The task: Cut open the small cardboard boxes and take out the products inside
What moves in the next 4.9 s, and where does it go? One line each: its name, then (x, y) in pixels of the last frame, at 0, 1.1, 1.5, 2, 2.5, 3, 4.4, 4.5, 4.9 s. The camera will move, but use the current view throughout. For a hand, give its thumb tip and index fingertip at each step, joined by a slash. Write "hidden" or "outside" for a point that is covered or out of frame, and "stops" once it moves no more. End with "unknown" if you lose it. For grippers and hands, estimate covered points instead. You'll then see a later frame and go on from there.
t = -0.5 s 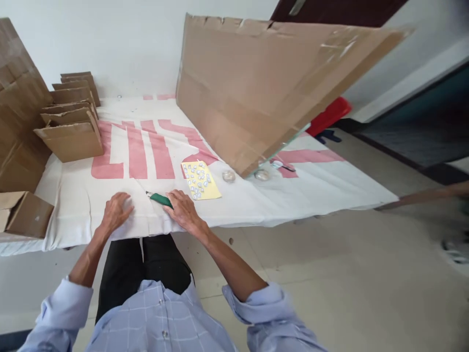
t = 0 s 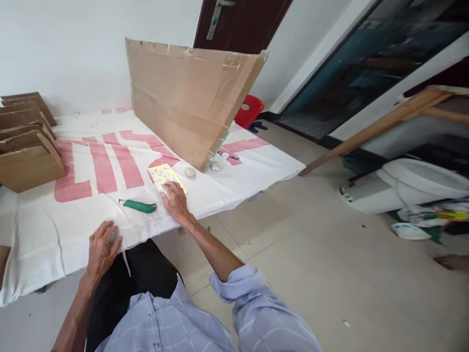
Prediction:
small cardboard box with yellow product: (4, 262) (4, 262) (4, 262) (4, 262) outside outside (50, 273) (26, 290) (29, 291)
left hand: (117, 237)/(119, 229) (121, 245)/(122, 237) (117, 268)/(117, 253) outside outside (7, 273)/outside (47, 280)/(42, 251) (48, 281)/(37, 247) (49, 283)/(42, 251)
right hand: (162, 194)/(159, 188) (185, 199)/(182, 193) (168, 209)/(168, 211) (144, 218)/(142, 217) (141, 219)/(140, 216) (138, 219)/(138, 213) (104, 234)/(96, 225) (113, 222)/(107, 216) (140, 216)/(140, 213)

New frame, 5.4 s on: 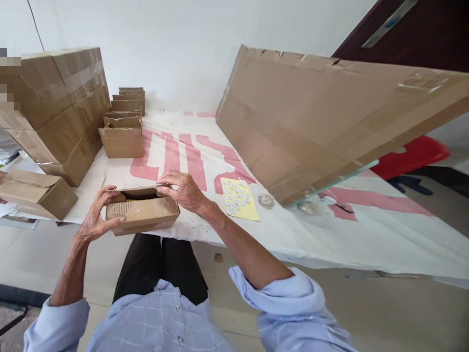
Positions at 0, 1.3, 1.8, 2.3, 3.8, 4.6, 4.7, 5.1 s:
small cardboard box with yellow product: (142, 210) (139, 202) (141, 203) (142, 203) (152, 208) (151, 202) (155, 203) (163, 203)
left hand: (125, 216)/(121, 197) (121, 205)/(124, 186) unknown
right hand: (156, 188)/(154, 187) (259, 175)/(253, 178) (274, 194)/(266, 196) unknown

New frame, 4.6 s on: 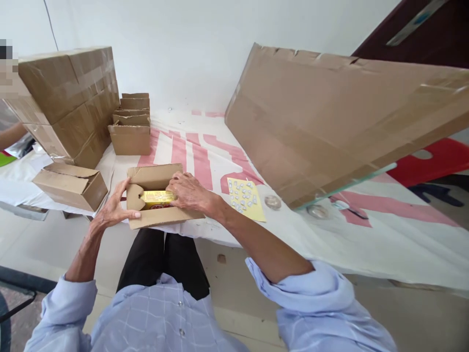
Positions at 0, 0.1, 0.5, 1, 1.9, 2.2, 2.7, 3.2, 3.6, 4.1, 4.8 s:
small cardboard box with yellow product: (158, 198) (161, 198) (169, 199) (166, 198) (176, 202) (178, 202) (179, 203) stops
left hand: (139, 217)/(131, 177) (136, 221)/(127, 178) (153, 234)/(139, 189) (155, 231)/(141, 189) (172, 228)/(158, 187) (174, 228)/(160, 188) (174, 228)/(161, 189) (174, 228)/(160, 190) (172, 228)/(160, 191) (172, 228)/(160, 191) (177, 226)/(164, 190)
right hand: (171, 201)/(169, 198) (176, 200)/(172, 197) (190, 200)/(185, 195) (187, 201)/(181, 194) (177, 195)/(175, 198) (179, 197)/(178, 201) (181, 196)/(181, 201) (181, 197)/(180, 204) (183, 196)/(180, 202) (184, 194)/(180, 204) (182, 200)/(182, 203)

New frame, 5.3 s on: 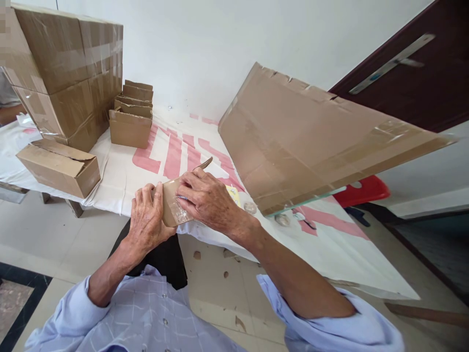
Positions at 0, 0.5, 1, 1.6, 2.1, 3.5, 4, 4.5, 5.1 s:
small cardboard box with yellow product: (180, 198) (181, 200) (179, 198) (181, 201) (183, 201) (188, 201) (191, 204) stops
left hand: (169, 218)/(164, 182) (167, 220)/(164, 183) (166, 220)/(162, 183) (166, 220)/(164, 183) (167, 221)/(166, 182) (168, 222)/(171, 182) (170, 222)/(176, 184) stops
right hand: (180, 191)/(180, 199) (180, 192)/(179, 199) (182, 192)/(178, 198) (183, 189)/(178, 196) (183, 190)/(178, 198) (188, 190)/(183, 198) (191, 192)/(186, 200) (194, 191)/(189, 200) (196, 197)/(196, 206)

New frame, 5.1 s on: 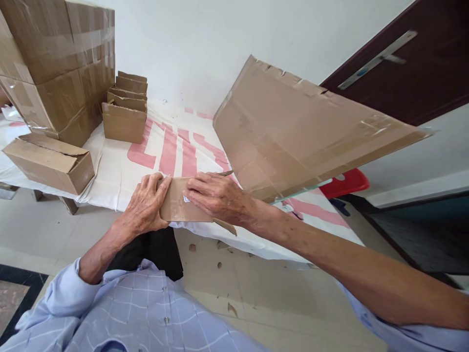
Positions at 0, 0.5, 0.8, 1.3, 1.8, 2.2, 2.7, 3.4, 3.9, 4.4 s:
left hand: (162, 216)/(174, 178) (165, 216)/(176, 179) (163, 216)/(177, 179) (164, 217)/(183, 181) (164, 217)/(184, 182) (167, 217)/(180, 181) (167, 218)/(183, 181) (164, 216)/(175, 178) (165, 216)/(173, 178) (165, 217)/(169, 178)
right hand: (191, 191)/(191, 200) (192, 187)/(194, 198) (196, 186)/(191, 199) (198, 190)/(196, 203) (199, 190)/(197, 202) (196, 193)/(195, 202) (196, 197)/(194, 205) (201, 194)/(191, 198) (195, 194)/(187, 198) (190, 191)/(185, 195)

